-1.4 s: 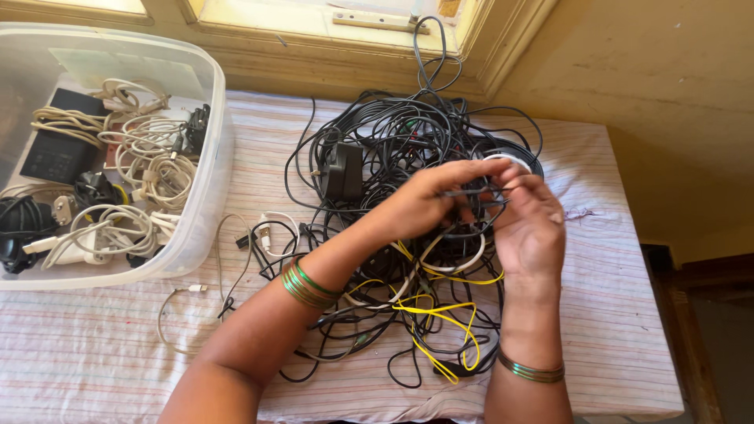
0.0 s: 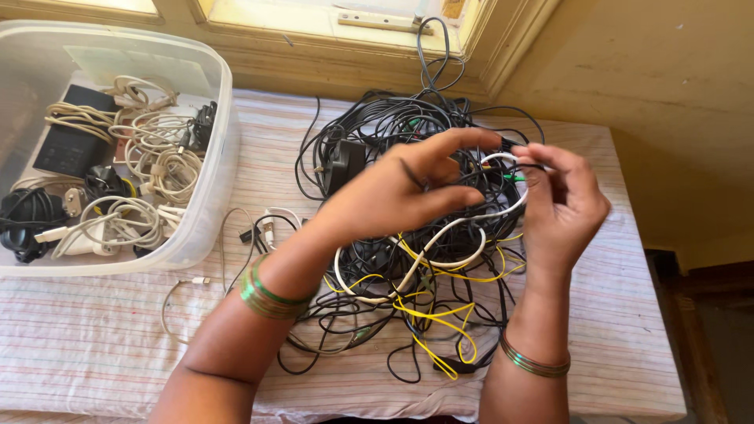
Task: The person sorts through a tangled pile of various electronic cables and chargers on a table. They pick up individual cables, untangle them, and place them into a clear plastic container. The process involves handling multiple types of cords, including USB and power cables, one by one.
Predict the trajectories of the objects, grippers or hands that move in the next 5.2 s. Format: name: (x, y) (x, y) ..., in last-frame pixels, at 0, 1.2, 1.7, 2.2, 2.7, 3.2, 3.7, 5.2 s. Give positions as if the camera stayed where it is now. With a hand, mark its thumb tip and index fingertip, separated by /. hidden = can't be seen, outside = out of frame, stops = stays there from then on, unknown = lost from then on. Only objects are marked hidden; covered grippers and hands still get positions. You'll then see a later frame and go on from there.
thin black cable: (507, 148) (543, 213) (482, 148) (477, 140) (484, 149) (481, 143) (499, 154) (559, 191)
left hand: (478, 205)/(498, 145) (468, 150)/(461, 144) (449, 119)/(457, 115) (461, 131)/(452, 131) (473, 152)/(452, 159) (454, 129)/(452, 164) (428, 113)/(442, 117) (529, 162)/(552, 143)
right hand: (554, 155)/(555, 149) (593, 145)/(575, 141) (541, 178)/(524, 174) (471, 177)/(478, 164) (504, 160)/(513, 141) (500, 153)/(518, 132) (603, 175)/(578, 175) outside

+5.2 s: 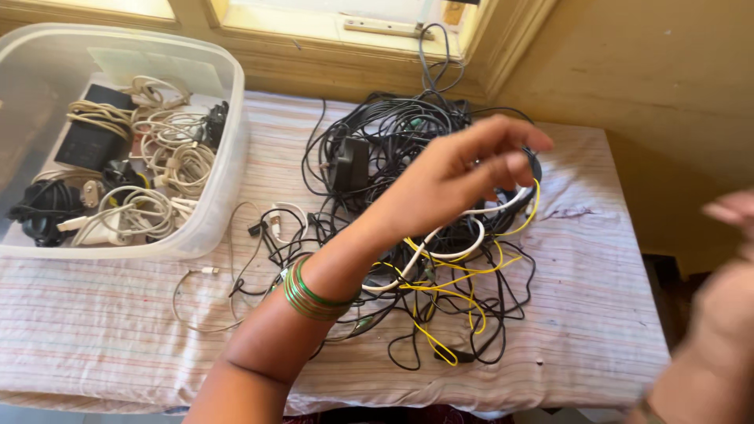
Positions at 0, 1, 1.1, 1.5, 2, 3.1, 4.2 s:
thin black cable: (554, 188) (492, 209) (485, 205) (435, 187) (438, 156) (450, 149) (478, 172)
left hand: (525, 159)/(547, 143) (475, 163)/(484, 185) (479, 198)/(474, 225) (432, 131)/(441, 133) (421, 106)/(459, 103) (380, 81)/(424, 67) (474, 142)/(470, 152)
right hand: outside/(739, 205) (437, 183)/(496, 134) (446, 192)/(488, 140) (446, 212)/(435, 211) (441, 199)/(435, 196) (489, 198)/(483, 195) (492, 188)/(495, 179)

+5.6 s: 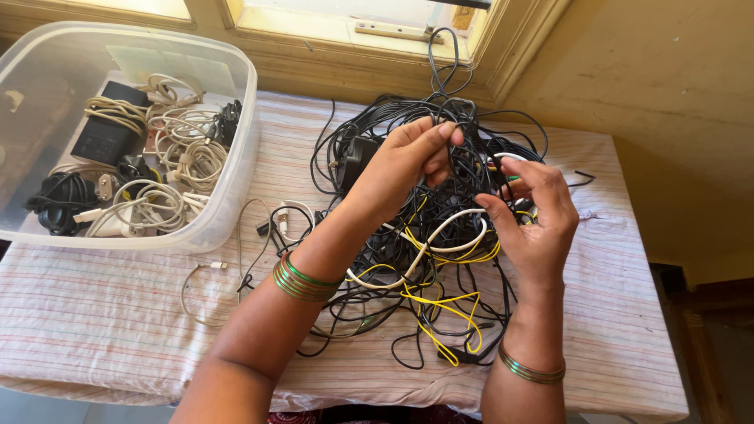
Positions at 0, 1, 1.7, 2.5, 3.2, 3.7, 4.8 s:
thin black cable: (474, 153) (397, 103) (451, 127) (489, 162) (491, 133) (461, 125) (437, 159)
left hand: (447, 124)/(455, 143) (330, 66)/(342, 81) (419, 122)/(420, 134) (417, 126)/(403, 143) (382, 83)/(363, 99) (381, 98)/(371, 117) (355, 82)/(365, 101)
right hand: (478, 194)/(508, 162) (541, 185)/(545, 182) (471, 186)/(503, 145) (605, 186)/(618, 180) (574, 167)/(634, 141) (505, 182)/(499, 167) (509, 222)/(495, 225)

